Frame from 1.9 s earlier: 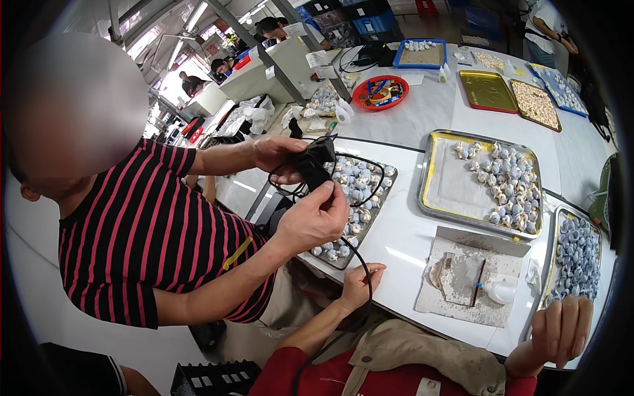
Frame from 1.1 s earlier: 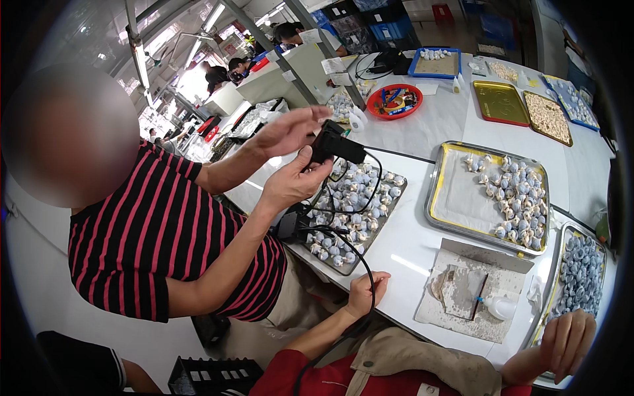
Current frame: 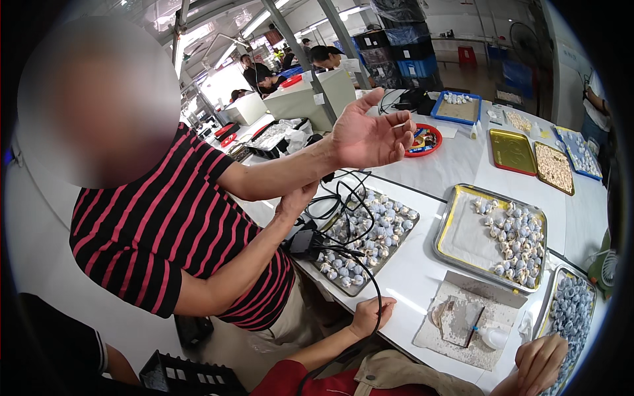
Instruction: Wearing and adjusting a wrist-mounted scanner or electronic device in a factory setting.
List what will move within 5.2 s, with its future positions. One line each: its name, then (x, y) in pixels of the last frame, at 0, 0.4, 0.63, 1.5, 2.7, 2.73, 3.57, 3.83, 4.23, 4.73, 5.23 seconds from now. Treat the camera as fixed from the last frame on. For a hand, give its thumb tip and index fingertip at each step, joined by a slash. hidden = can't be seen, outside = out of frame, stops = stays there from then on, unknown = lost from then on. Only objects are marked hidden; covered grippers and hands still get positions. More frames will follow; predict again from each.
right hand: (538, 395)/outside (512, 380)/(510, 378) (511, 391)/(501, 389) outside/(485, 388) outside/(481, 390) outside/(480, 390) outside/(476, 388) outside/(474, 389) outside/(472, 389) stops

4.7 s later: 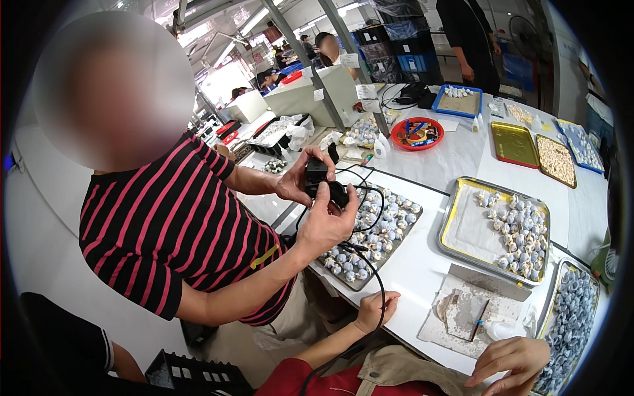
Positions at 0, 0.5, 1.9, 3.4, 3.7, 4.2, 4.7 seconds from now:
black wrist camera with strap: (323, 182) (323, 182) (323, 182) (359, 282) (363, 278) (387, 275) (400, 265)
left hand: (396, 299)/(397, 295) (396, 299)/(397, 295) (396, 297)/(398, 293) (364, 303)/(363, 294) (366, 292)/(367, 277) (379, 292)/(384, 281) (396, 299)/(409, 277)
right hand: outside/(475, 382) outside/(474, 382) outside/(473, 379) (380, 306)/(384, 285) (381, 301)/(385, 287) (399, 307)/(395, 293) (407, 302)/(408, 286)

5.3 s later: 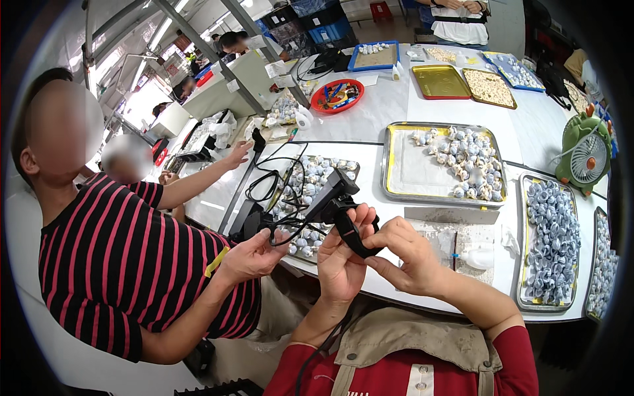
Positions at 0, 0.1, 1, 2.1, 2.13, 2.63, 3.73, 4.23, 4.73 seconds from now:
black wrist camera with strap: (337, 203) (334, 206) (323, 212) (345, 178) (347, 178) (355, 187) (328, 249) (344, 253) (345, 267)
left hand: (348, 237)/(352, 212) (354, 235)/(356, 207) (352, 245)/(304, 158) (372, 155)/(348, 124) (373, 154)/(350, 125) (383, 125)/(363, 115) (380, 171)/(393, 154) (338, 287)/(336, 226) (296, 322)/(297, 287)
right hand: (371, 262)/(367, 246) (369, 265)/(364, 250) (366, 271)/(365, 255) (383, 232)/(388, 219) (384, 231)/(389, 218) (380, 254)/(385, 241) (367, 296)/(383, 219) (369, 284)/(360, 238) (406, 284)/(398, 249)

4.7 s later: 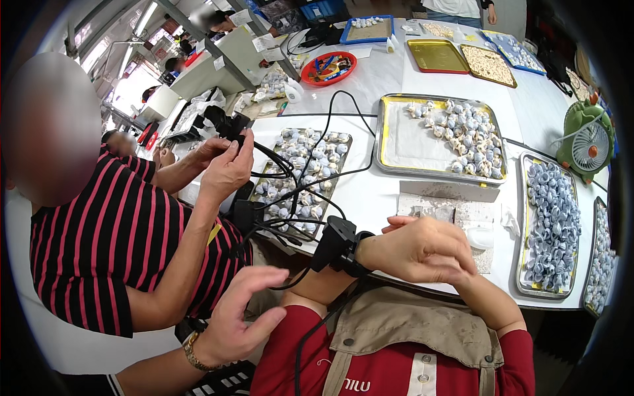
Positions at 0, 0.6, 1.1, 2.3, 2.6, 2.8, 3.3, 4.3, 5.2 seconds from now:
black wrist camera with strap: (338, 246) (359, 240) (352, 218) (351, 224) (348, 199) (352, 200) (365, 236) (323, 255) (300, 271)
left hand: (285, 306)/(284, 268) (396, 365)/(433, 368) (448, 179)/(457, 177) (438, 187)/(439, 175) (443, 183)/(445, 178) (444, 187)/(447, 183) (440, 207)/(444, 194) (444, 250)/(451, 238) (406, 245)/(415, 234)
right hand: (401, 263)/(393, 226) (386, 249)/(368, 207) (402, 235)/(387, 229) (397, 246)/(387, 238) (400, 244)/(391, 239) (405, 244)/(397, 238) (407, 247)/(400, 241) (414, 244)/(408, 235) (415, 246)/(408, 238)

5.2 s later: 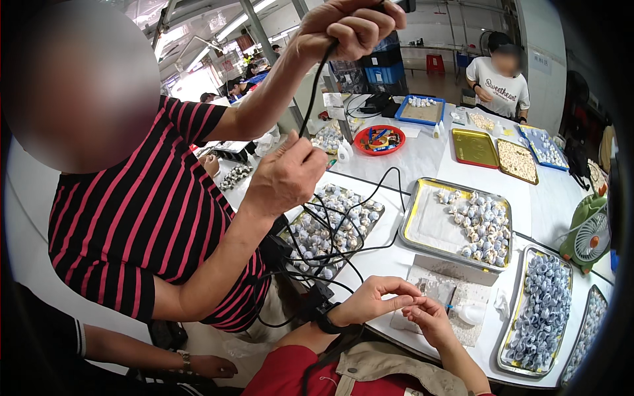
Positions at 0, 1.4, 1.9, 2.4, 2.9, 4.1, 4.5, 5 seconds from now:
black wrist camera with strap: (316, 302) (329, 307) (349, 300) (356, 304) (366, 296) (375, 287) (364, 279) (386, 251)
black wrist camera with strap: (398, 5) (398, 5) (501, 241) (507, 250) (478, 269) (470, 261) (485, 249) (473, 244)
left hand: (410, 302)/(420, 295) (419, 303)/(427, 299) (439, 305)/(447, 298) (444, 301)/(453, 292) (452, 282)/(458, 260) (455, 270)/(456, 244) (452, 289)/(457, 262) (471, 228)/(474, 216)
right hand: (416, 309)/(411, 302) (496, 269)/(497, 237) (497, 265)/(512, 237) (495, 272)/(515, 240) (465, 284)/(487, 268) (460, 278)/(492, 244) (483, 262)/(503, 235) (460, 270)/(495, 231)

